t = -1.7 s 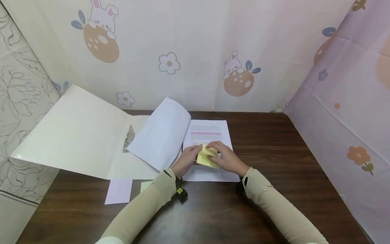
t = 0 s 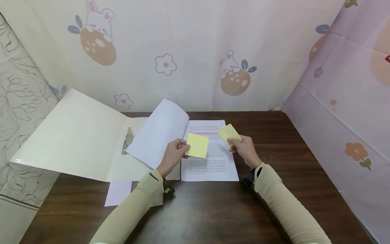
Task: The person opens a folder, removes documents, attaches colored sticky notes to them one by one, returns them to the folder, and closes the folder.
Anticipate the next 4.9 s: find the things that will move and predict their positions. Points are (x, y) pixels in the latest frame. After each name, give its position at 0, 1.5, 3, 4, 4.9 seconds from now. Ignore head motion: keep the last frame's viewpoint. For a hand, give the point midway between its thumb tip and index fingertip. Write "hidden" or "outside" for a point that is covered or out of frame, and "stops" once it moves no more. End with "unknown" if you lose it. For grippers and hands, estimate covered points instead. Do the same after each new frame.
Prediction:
yellow sticky note pad: (197, 146) (180, 187) (172, 198) stops
single yellow sticky note: (230, 135) (226, 136) (222, 138) (212, 140) (212, 148)
left hand: (194, 147) (183, 181) (186, 173) (202, 145) (211, 145)
right hand: (235, 140) (234, 140) (231, 142) (223, 143) (219, 148)

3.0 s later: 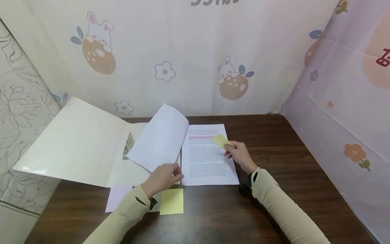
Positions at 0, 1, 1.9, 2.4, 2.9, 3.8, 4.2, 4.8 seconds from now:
single yellow sticky note: (221, 142) (212, 144) (211, 152) (209, 150) (209, 149) (210, 149) (210, 149) (210, 153)
left hand: (186, 177) (202, 149) (210, 149) (210, 148) (209, 152) (209, 153) (208, 153) (209, 157)
right hand: (231, 145) (223, 147) (218, 152) (218, 152) (219, 153) stops

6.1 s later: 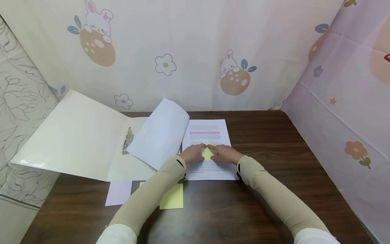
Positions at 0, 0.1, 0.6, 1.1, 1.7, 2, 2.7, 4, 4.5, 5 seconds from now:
left hand: (211, 153) (211, 152) (210, 151) (210, 151) (210, 151) (210, 151) (209, 152) (209, 156) (192, 147) (164, 134)
right hand: (215, 152) (214, 152) (217, 150) (215, 151) (222, 150) (225, 152) (219, 160) (231, 154) stops

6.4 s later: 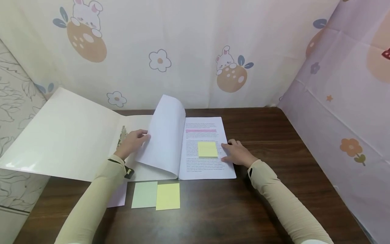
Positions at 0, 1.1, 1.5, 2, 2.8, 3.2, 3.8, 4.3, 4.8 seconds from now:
left hand: (152, 134) (180, 139) (190, 147) (187, 150) (187, 146) (186, 144) (189, 148) (188, 145) (188, 144)
right hand: (228, 152) (228, 152) (229, 152) (234, 144) (230, 143) stops

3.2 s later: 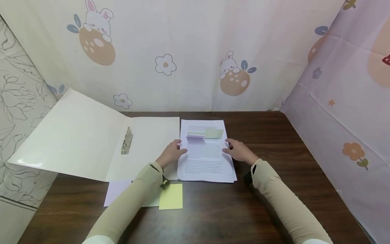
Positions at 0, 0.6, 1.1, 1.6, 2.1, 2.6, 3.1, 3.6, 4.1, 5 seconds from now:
white folder with metal clip: (117, 145) (117, 145) (117, 145) (117, 145) (117, 145) (117, 145) (117, 144) (117, 145) (121, 145) (138, 146)
left hand: (189, 146) (192, 150) (191, 147) (191, 146) (188, 145) (158, 131) (138, 141) (132, 142) (135, 144) (153, 139)

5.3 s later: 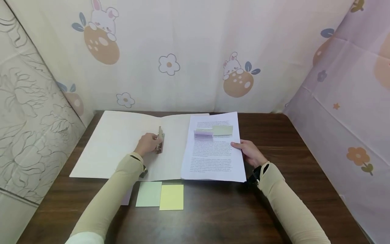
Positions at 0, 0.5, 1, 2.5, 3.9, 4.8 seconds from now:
stack of printed documents: (214, 147) (210, 148) (206, 149) (204, 148) (202, 151) (202, 151)
white folder with metal clip: (149, 146) (164, 148) (167, 148) stops
left hand: (164, 139) (179, 142) (183, 144) (181, 142) (183, 128) (179, 143)
right hand: (237, 143) (233, 144) (228, 146) (227, 144) (224, 148) (225, 147)

